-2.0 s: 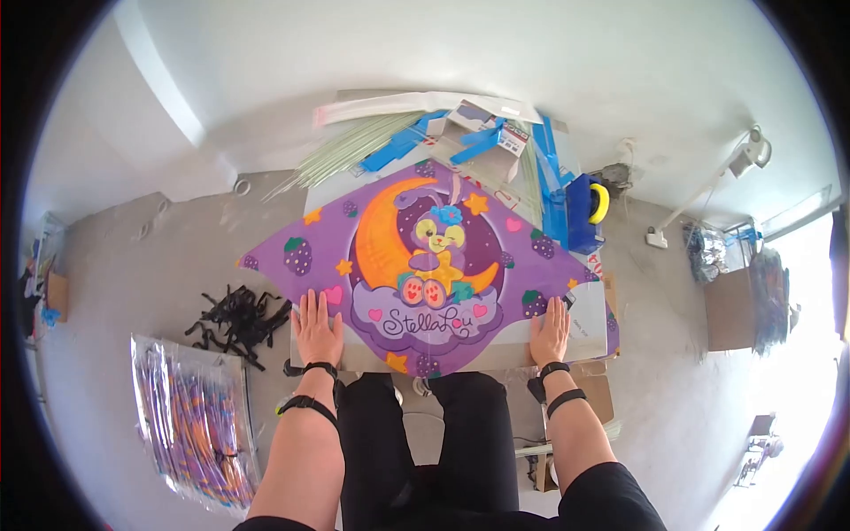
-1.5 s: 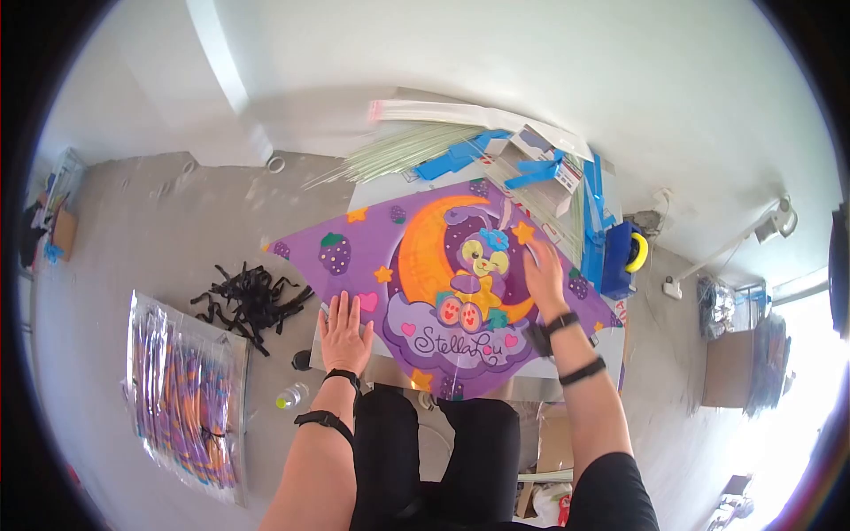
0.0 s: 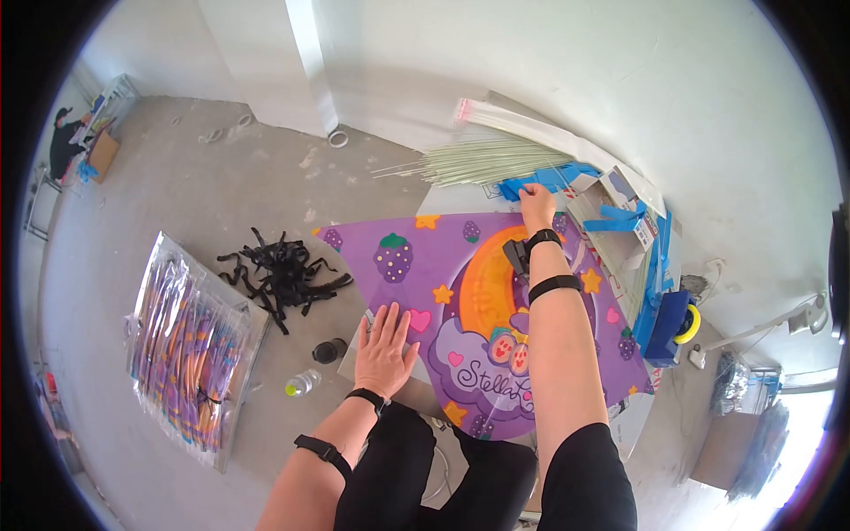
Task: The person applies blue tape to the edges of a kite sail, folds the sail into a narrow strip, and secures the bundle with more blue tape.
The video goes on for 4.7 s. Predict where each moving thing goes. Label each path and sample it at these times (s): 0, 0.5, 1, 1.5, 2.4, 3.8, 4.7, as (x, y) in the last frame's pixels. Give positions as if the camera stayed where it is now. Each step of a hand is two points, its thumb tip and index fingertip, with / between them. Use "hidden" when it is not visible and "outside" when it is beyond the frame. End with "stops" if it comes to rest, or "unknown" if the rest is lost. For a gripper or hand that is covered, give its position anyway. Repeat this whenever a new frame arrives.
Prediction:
blue ribbon strip: (542, 181) (542, 181) (542, 181) (541, 180) (663, 196) outside outside
right hand: (519, 191)/(523, 188) (524, 193)/(528, 180) (525, 193)/(517, 180) (520, 188)/(521, 184) (760, 233)/(757, 225) outside outside

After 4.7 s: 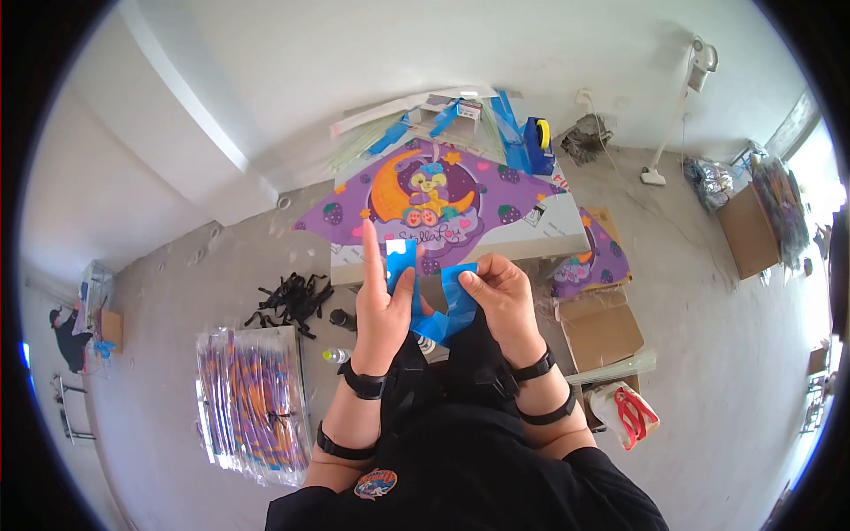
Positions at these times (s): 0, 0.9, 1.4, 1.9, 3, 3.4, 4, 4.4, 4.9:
blue ribbon strip: (432, 323) (445, 295) (447, 300) (447, 301) (442, 295) (440, 298) (442, 301) (441, 304) (438, 296)
left hand: (410, 272)/(380, 224) (439, 278)/(444, 272) (442, 281)/(450, 277) (442, 280)/(448, 280) (438, 271)/(429, 274) (442, 273)/(440, 278) (441, 273)/(440, 277) (446, 278)/(441, 279) (456, 284)/(440, 276)

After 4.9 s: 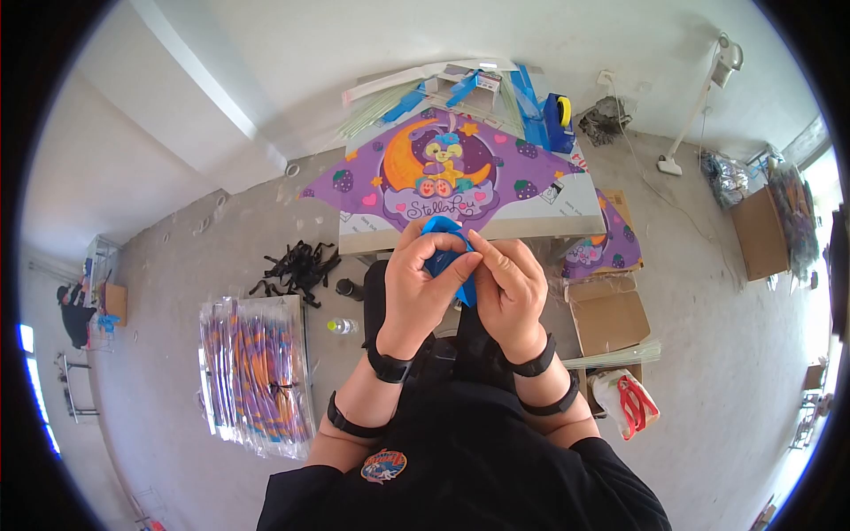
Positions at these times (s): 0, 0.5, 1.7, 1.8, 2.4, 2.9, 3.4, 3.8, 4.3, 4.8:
blue ribbon strip: (458, 272) (460, 280) (457, 275) (460, 283) (461, 264) (449, 264) (448, 260) stops
left hand: (477, 260)/(460, 251) (474, 260)/(461, 253) (441, 238)/(422, 207) (438, 232)/(409, 200) (433, 242)/(435, 235) (429, 240)/(432, 228) (433, 263)/(437, 256) (441, 262)/(444, 259) stops
right hand: (481, 258)/(473, 234) (479, 261)/(472, 237) (493, 255)/(498, 269) (501, 250)/(502, 263) (474, 248)/(474, 254) (458, 251)/(460, 258) stops

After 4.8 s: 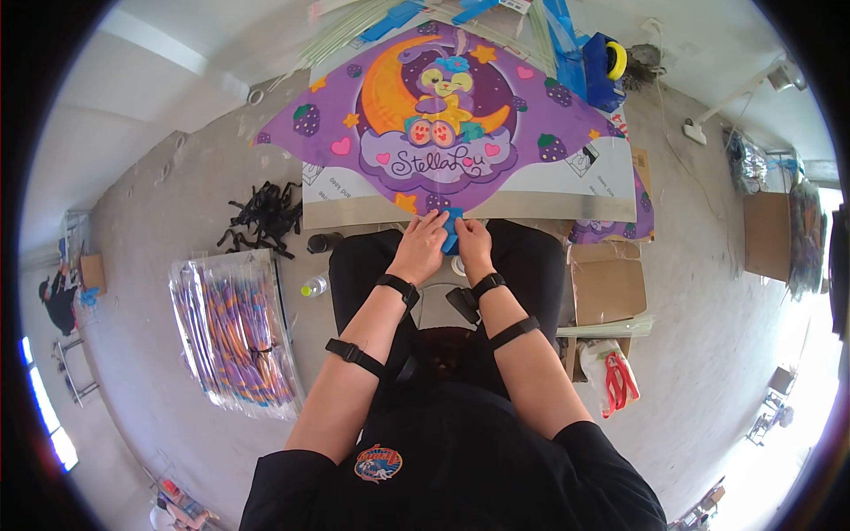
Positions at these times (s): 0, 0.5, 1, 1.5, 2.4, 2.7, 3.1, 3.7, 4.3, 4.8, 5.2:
blue ribbon strip: (450, 231) (450, 231) (450, 232) (449, 232) (453, 229) (455, 231) (456, 232) (456, 230) (450, 227) (436, 235) (445, 250)
piece of clear tape: hidden hidden hidden (616, 99) (455, 206) (452, 208) (452, 208) (449, 209) hidden hidden hidden
left hand: (435, 243)/(440, 234) (440, 248)/(442, 239) (438, 250)/(440, 243) (436, 249)/(439, 244) (436, 249)/(440, 242) (437, 248)/(442, 240) (439, 247)/(443, 238) (438, 247)/(444, 235) (439, 232)/(444, 216) (431, 226)/(435, 224) (433, 255)/(433, 258)
right hand: (456, 219)/(458, 227) (592, 148)/(593, 148) (618, 88)/(618, 90) (618, 97)/(616, 99) (459, 204)/(458, 199) (455, 206)/(463, 198) (455, 206)/(467, 202) (449, 200)/(462, 203) (452, 216)/(471, 200) (442, 218)/(444, 214) (450, 230)/(451, 230)

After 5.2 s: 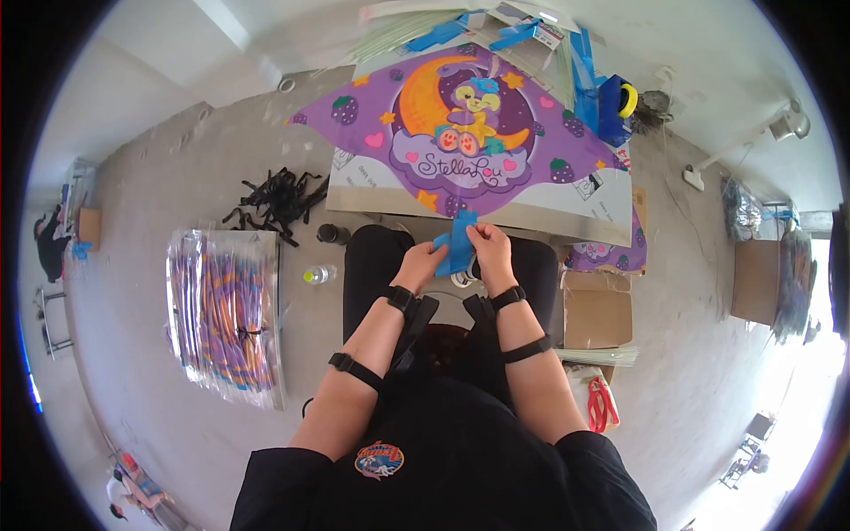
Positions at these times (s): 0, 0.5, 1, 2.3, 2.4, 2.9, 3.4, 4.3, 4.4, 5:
blue ribbon strip: (457, 248) (445, 225) stops
piece of clear tape: hidden hidden hidden hidden hidden hidden (626, 133) (502, 185) (466, 202) (446, 208)
left hand: (448, 248)/(446, 252) (425, 234)/(440, 209) (425, 236)/(441, 213) unknown
right hand: (466, 228)/(466, 228) (448, 216)/(460, 218) (452, 219)/(461, 218) (459, 239)/(452, 215) (464, 232)/(459, 209) (631, 135)/(633, 138) (630, 128)/(630, 131) (505, 179)/(502, 179) (469, 196)/(469, 195) (446, 205)/(456, 204)

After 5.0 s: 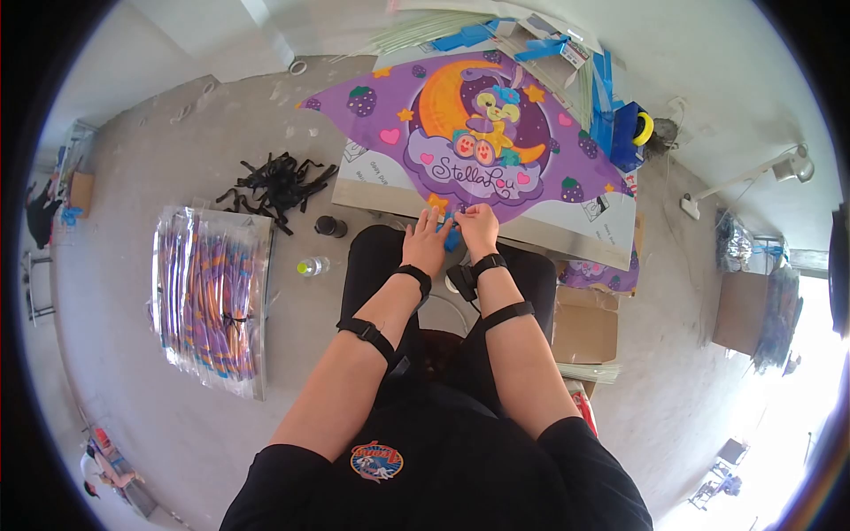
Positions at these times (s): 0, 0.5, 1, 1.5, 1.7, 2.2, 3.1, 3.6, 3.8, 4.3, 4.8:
left hand: (435, 243)/(449, 218) (435, 242)/(449, 217) (436, 243)/(449, 217) (432, 243)/(448, 220) (434, 238)/(445, 220) (472, 197)/(462, 174) (450, 175)/(437, 152) stops
right hand: (456, 212)/(466, 212) (456, 212)/(466, 212) (452, 207)/(463, 217) (453, 217)/(473, 209) (451, 222)/(473, 208) (483, 215)/(501, 201) (519, 215)/(534, 195) (574, 113)/(574, 109) (596, 118)/(595, 115) (597, 113)/(604, 110) (611, 132)/(612, 125)

